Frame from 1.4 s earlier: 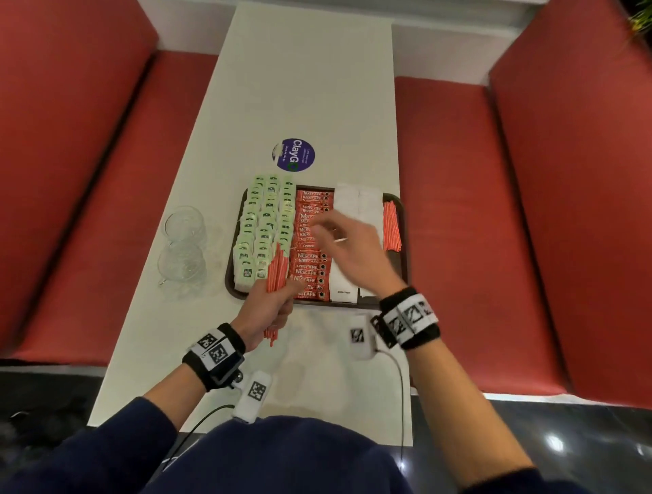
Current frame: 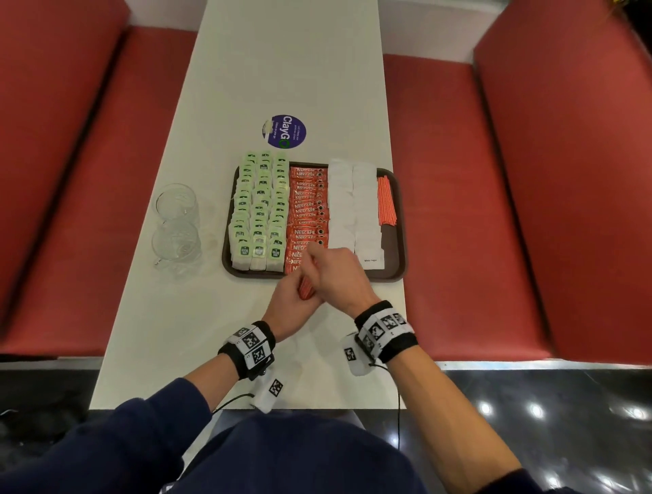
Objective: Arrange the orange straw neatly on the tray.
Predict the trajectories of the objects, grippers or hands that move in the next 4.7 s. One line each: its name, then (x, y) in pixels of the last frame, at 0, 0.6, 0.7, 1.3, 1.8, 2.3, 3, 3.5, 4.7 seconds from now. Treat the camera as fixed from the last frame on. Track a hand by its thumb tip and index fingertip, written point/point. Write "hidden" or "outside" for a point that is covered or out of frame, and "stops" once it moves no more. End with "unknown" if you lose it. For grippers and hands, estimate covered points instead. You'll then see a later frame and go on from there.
bundle of orange straws: (307, 285) (356, 239) (365, 239) (391, 249) (384, 255) (385, 253) (386, 251) (385, 182) (385, 182)
brown tray of sachets: (314, 221) (314, 221) (314, 221) (314, 221) (314, 221) (314, 221) (314, 221) (314, 225) (318, 159)
left hand: (328, 292)/(323, 279) (357, 252)/(357, 270) (366, 255)/(367, 271) (331, 268)/(327, 270) (322, 284)/(321, 274) (319, 284)/(320, 274) (311, 280)/(316, 275) (224, 270)/(213, 262) (245, 200)/(241, 194)
right hand: (303, 256)/(314, 267) (349, 225)/(358, 247) (358, 229)/(366, 250) (393, 235)/(398, 238) (389, 238)/(399, 237) (387, 246)/(394, 237) (395, 239)/(396, 230) (405, 262)/(406, 257) (402, 196)/(405, 181)

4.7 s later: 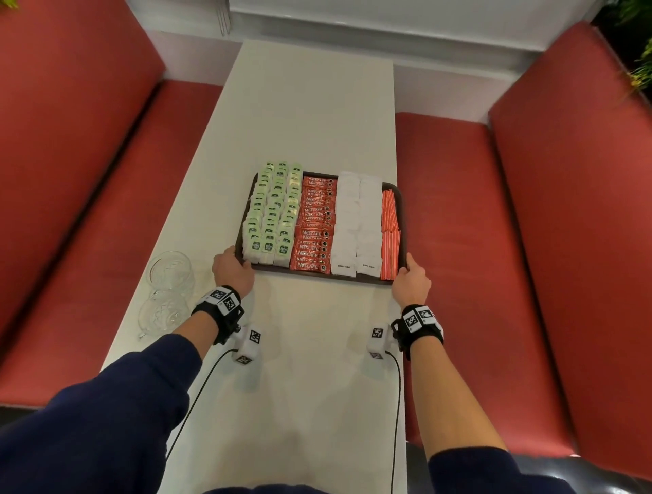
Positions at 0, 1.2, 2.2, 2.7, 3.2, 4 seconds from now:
clear glass cup: (163, 314) (168, 316) (201, 279) (201, 272) (205, 250) (213, 211)
clear glass cup: (171, 273) (171, 273) (195, 199) (213, 175) stops
left hand: (243, 266)/(240, 258) (136, 323)/(146, 318) (202, 218)/(193, 185) (220, 197)/(203, 180) (162, 227)/(154, 210) (135, 308)/(136, 300)
right hand: (407, 270)/(411, 254) (148, 345)/(181, 301) (186, 297)/(214, 262) (187, 288)/(215, 255) (188, 267)/(220, 240) (195, 222)/(229, 204)

